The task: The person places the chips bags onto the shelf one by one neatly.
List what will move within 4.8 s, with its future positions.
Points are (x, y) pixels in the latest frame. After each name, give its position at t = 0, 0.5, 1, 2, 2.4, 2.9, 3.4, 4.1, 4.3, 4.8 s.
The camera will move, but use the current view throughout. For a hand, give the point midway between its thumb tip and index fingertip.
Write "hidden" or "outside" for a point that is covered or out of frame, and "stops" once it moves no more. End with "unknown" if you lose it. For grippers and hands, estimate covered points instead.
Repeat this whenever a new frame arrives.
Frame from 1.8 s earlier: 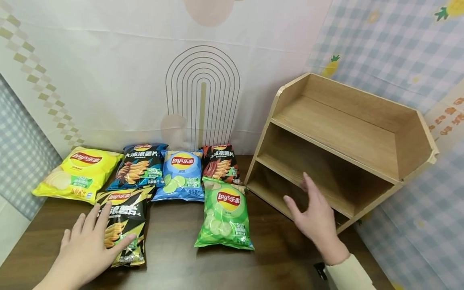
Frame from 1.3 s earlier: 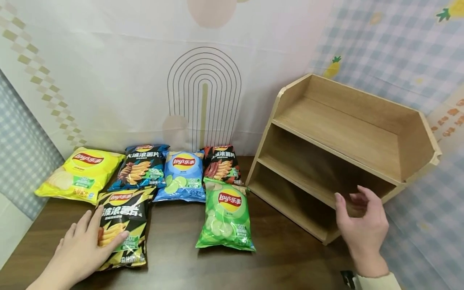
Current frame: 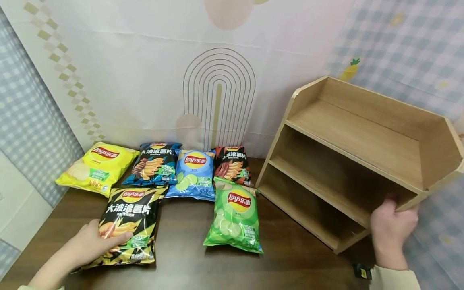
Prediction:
black and yellow chips bag: (127, 226) (127, 227) (127, 230) (215, 215) (253, 220) (276, 214) (304, 225) (303, 219) (301, 219) (314, 223)
left hand: (113, 228) (111, 226) (117, 227) (202, 212) (241, 211) (266, 207) (289, 214) (282, 215) (281, 219) (296, 223)

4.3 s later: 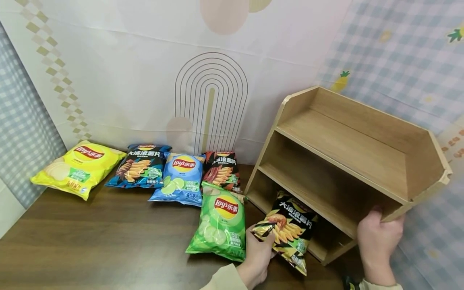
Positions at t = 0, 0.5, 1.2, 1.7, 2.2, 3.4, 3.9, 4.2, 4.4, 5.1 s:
black and yellow chips bag: (288, 228) (301, 232) (303, 225) stops
green Lay's chips bag: (220, 222) (220, 222) (220, 222) (220, 222) (220, 222) (222, 222) (224, 223) (225, 224) (228, 225) (234, 227)
left hand: (268, 227) (284, 232) (288, 235) (285, 246) (261, 231) (212, 220) (215, 228) (218, 229) (218, 227) (221, 224)

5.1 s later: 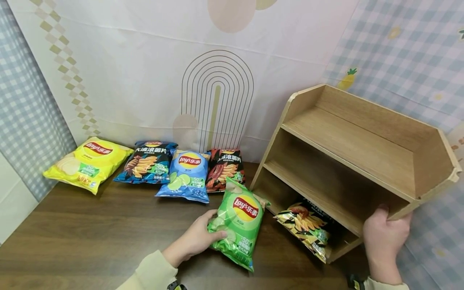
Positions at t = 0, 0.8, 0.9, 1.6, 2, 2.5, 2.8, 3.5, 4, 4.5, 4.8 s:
green Lay's chips bag: (239, 223) (260, 222) (263, 222) (271, 214) (273, 215) (276, 208) (277, 206) (271, 203) (271, 203) (270, 202) (271, 197)
left hand: (226, 220) (246, 218) (249, 218) (257, 210) (259, 212) (265, 203) (266, 197) (255, 204) (259, 210) (256, 202) (257, 197)

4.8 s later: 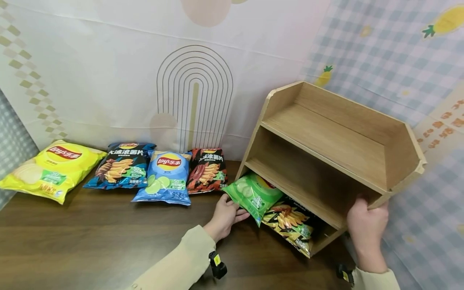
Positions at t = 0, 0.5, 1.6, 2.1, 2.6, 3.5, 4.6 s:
left hand: (240, 197) (248, 202) (248, 205) (249, 204) (249, 201) (230, 201) (173, 179)

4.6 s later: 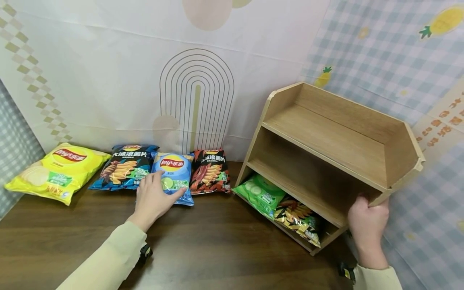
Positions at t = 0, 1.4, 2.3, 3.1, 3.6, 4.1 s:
light blue Lay's chips bag: (171, 176) (174, 181) (174, 183) (166, 197) stops
left hand: (176, 179) (168, 191) (162, 198) (149, 200) (155, 201) (156, 202)

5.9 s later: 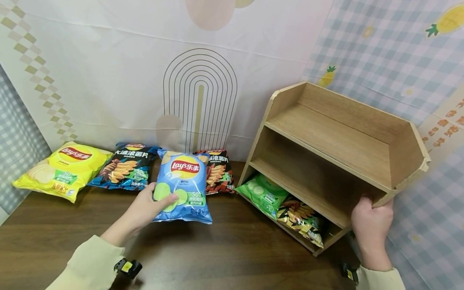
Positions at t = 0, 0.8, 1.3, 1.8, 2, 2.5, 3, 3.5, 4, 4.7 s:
light blue Lay's chips bag: (182, 186) (217, 201) (243, 211) (268, 208) (275, 199) (279, 189) (277, 186) (279, 187) (284, 182) (306, 186)
left hand: (172, 189) (205, 199) (229, 205) (253, 201) (259, 194) (264, 185) (254, 182) (253, 182) (262, 175) (284, 182)

